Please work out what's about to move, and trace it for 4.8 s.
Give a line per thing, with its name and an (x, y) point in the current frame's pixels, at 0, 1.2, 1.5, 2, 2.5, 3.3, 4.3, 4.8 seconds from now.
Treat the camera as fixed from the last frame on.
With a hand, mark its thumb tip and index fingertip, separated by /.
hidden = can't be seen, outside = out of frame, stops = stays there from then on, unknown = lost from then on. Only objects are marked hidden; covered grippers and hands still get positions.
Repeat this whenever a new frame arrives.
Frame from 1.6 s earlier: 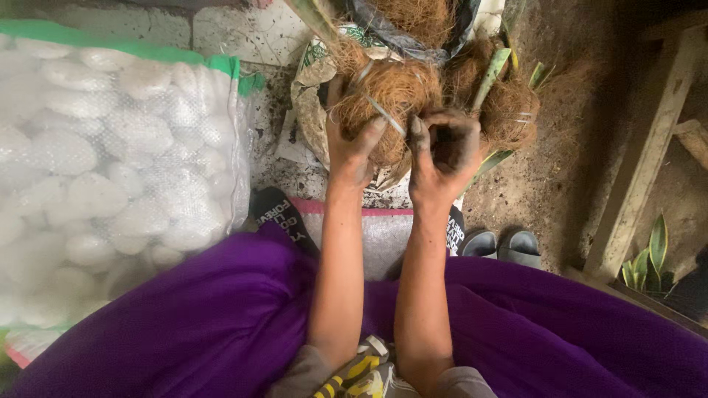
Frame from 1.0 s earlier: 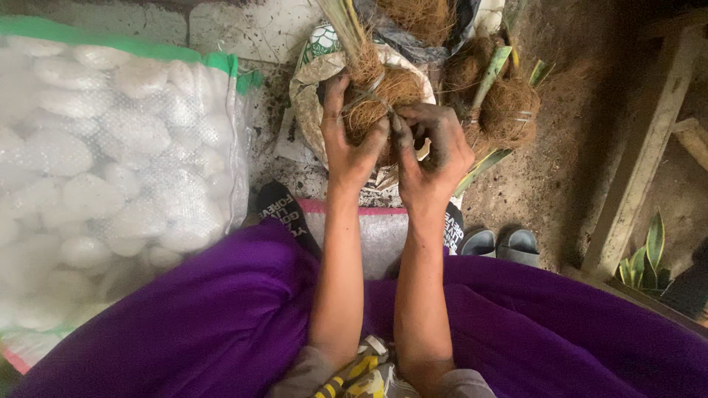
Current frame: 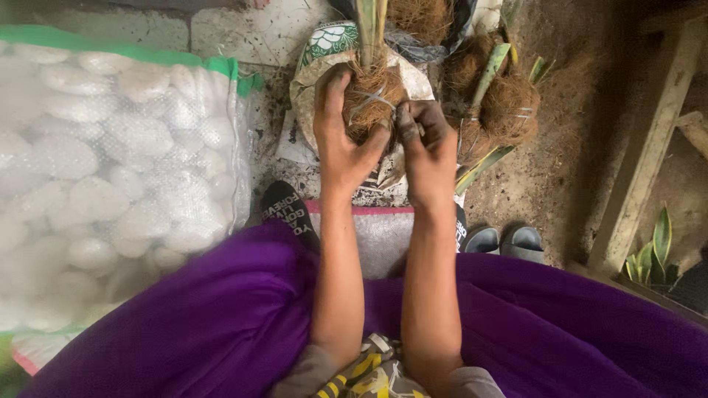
plant with coir-wrapped root ball: (373, 99) (379, 111) (388, 110) (467, 116) (497, 108) (495, 99) (497, 107) (499, 100)
left hand: (377, 125)/(347, 71) (394, 127)/(378, 87) (396, 126)/(371, 78) (424, 103)/(427, 77) (488, 125)/(466, 76) (473, 123)/(452, 84) (478, 123)/(459, 86) (492, 111)/(464, 82)
right hand: (399, 112)/(397, 115) (406, 122)/(412, 122) (412, 114)/(424, 113) (479, 133)/(484, 116) (490, 140)/(506, 134) (464, 143)/(480, 135) (461, 147)/(493, 141) (467, 146)/(492, 136)

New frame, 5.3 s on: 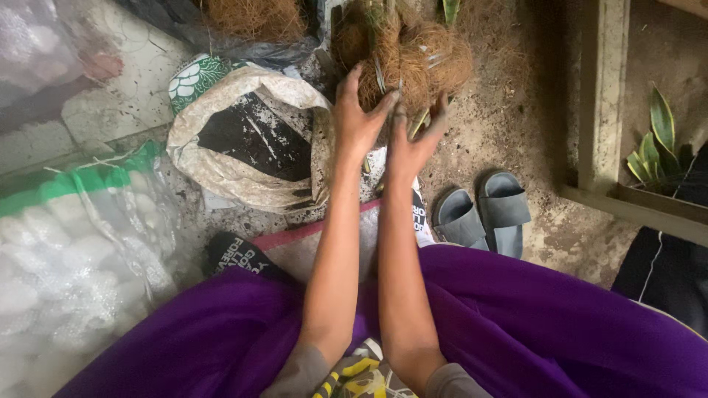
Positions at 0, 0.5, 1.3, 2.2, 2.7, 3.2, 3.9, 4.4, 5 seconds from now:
green and yellow snake plant cutting: hidden hidden (329, 92) (328, 112) (327, 122) (409, 131) (399, 88) (220, 126) (171, 145)
left hand: (405, 86)/(358, 51) (310, 87)/(302, 63) (323, 107)/(324, 92) (332, 97)/(329, 89) (366, 116)/(355, 111) (403, 150)/(395, 143) (319, 110)/(323, 94) (248, 116)/(262, 110) (202, 138)/(196, 123)
right hand: (401, 115)/(443, 96) (359, 144)/(393, 142) (349, 123)/(348, 108) (346, 124)/(345, 111) (361, 136)/(367, 127) (387, 146)/(407, 154) (384, 135)/(395, 122) (295, 137)/(292, 120) (239, 139)/(258, 126)

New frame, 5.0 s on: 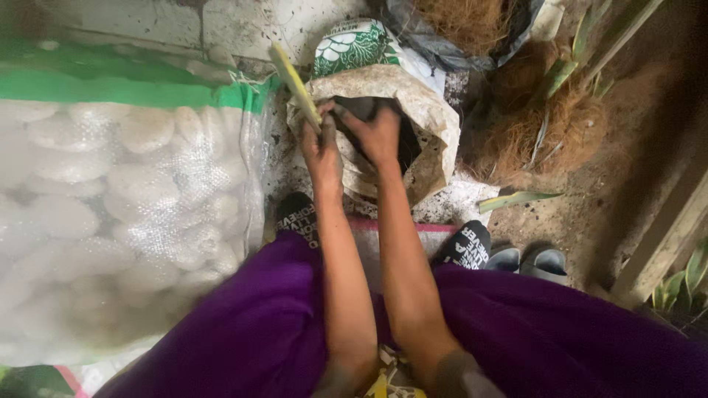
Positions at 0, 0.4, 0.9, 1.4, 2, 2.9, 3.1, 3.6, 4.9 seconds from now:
green and yellow snake plant cutting: (297, 88) (329, 93) (341, 94) (339, 98) (349, 99) (352, 101) (339, 104) (342, 97) (341, 70)
dark ball of soil: hidden (380, 126) (387, 131) (384, 120) (385, 131) (392, 128) (389, 128) (383, 126) (414, 120)
left hand: (327, 95)/(328, 78) (390, 115)/(362, 84) (404, 119)/(376, 93) (388, 95)/(373, 84) (415, 122)/(394, 85) (425, 118)/(398, 82) (416, 114)/(385, 79) (408, 107)/(378, 77) (357, 78)/(383, 56)
right hand: (338, 107)/(357, 101) (379, 124)/(392, 106) (402, 115)/(403, 109) (417, 107)/(414, 94) (412, 106)/(417, 100) (441, 107)/(431, 91) (449, 111)/(437, 95) (449, 117)/(453, 113) (417, 122)/(422, 95)

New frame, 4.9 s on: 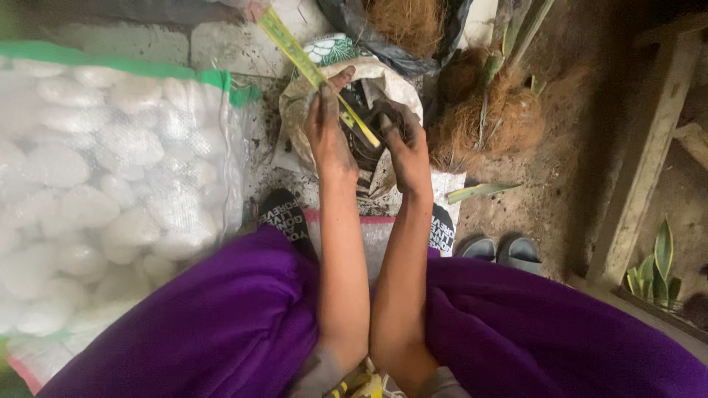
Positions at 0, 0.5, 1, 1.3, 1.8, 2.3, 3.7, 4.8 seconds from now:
green and yellow snake plant cutting: (310, 71) (343, 50) (293, 46) (291, 20) (373, 61) (446, 71) (308, 88) (285, 118)
dark ball of soil: (382, 124) (382, 130) (375, 124) (359, 125) (383, 127) (380, 130) (364, 130) (359, 149)
left hand: (324, 76)/(346, 60) (360, 79)/(356, 57) (361, 63)/(376, 48) (355, 73)/(363, 56) (396, 123)/(395, 106) (363, 108)/(335, 72) (339, 97)/(374, 84) (352, 108)/(360, 107)
right hand: (385, 126)/(387, 102) (370, 136)/(376, 112) (368, 142)/(369, 108) (358, 152)/(355, 113) (435, 111)/(390, 77) (421, 118)/(381, 120) (372, 134)/(371, 116) (419, 135)/(386, 114)

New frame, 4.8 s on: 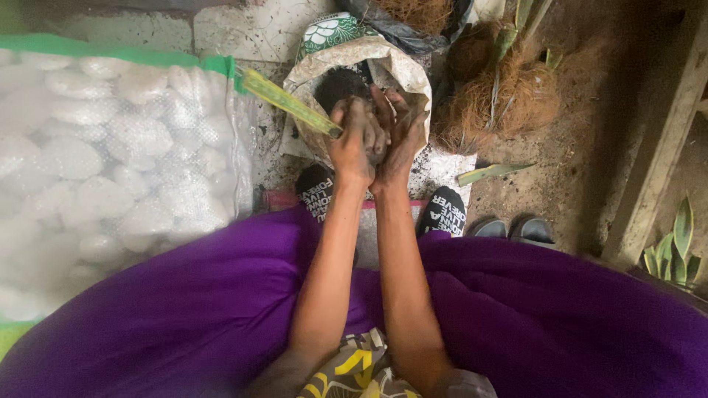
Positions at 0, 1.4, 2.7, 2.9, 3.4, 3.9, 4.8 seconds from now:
green and yellow snake plant cutting: (291, 104) (270, 126) (294, 51) (300, 51) (347, 52) (337, 34) (397, 62)
dark ball of soil: (366, 133) (338, 146) (333, 126) (337, 124) (363, 127) (365, 123) (378, 128)
left hand: (358, 91)/(366, 89) (334, 100)/(332, 119) (329, 98)/(325, 88) (332, 97)/(332, 79) (341, 100)/(347, 87) (361, 92)/(365, 87) (357, 96)/(374, 79)
right hand: (427, 117)/(393, 96) (405, 107)/(387, 102) (370, 119)/(370, 102) (385, 125)/(386, 105) (394, 127)/(397, 96) (406, 111)/(401, 88) (399, 122)/(389, 108)

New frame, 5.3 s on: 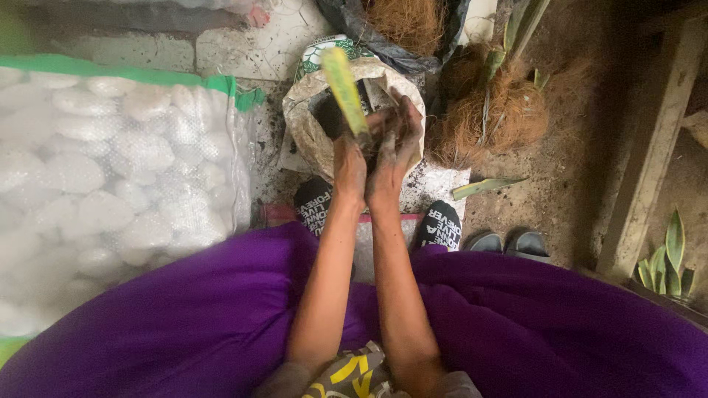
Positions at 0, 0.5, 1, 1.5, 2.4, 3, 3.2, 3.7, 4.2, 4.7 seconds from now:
green and yellow snake plant cutting: (346, 93) (382, 107) (356, 132) (312, 130) (338, 118) (290, 155) (344, 167) (283, 163) (333, 158) (287, 146)
left hand: (347, 115)/(381, 106) (365, 129)/(372, 106) (328, 130)/(338, 100) (375, 125)/(379, 115) (400, 133)/(390, 113) (368, 130)/(370, 120) (376, 132)/(373, 109) (345, 126)/(356, 100) (390, 129)/(377, 95) (362, 122)/(373, 107)
right hand: (392, 140)/(408, 103) (398, 124)/(423, 100) (391, 127)/(364, 127) (420, 134)/(409, 97) (416, 125)/(385, 134) (409, 125)/(371, 105) (398, 130)/(366, 122) (365, 144)/(359, 124) (416, 128)/(390, 107) (384, 145)/(380, 124)

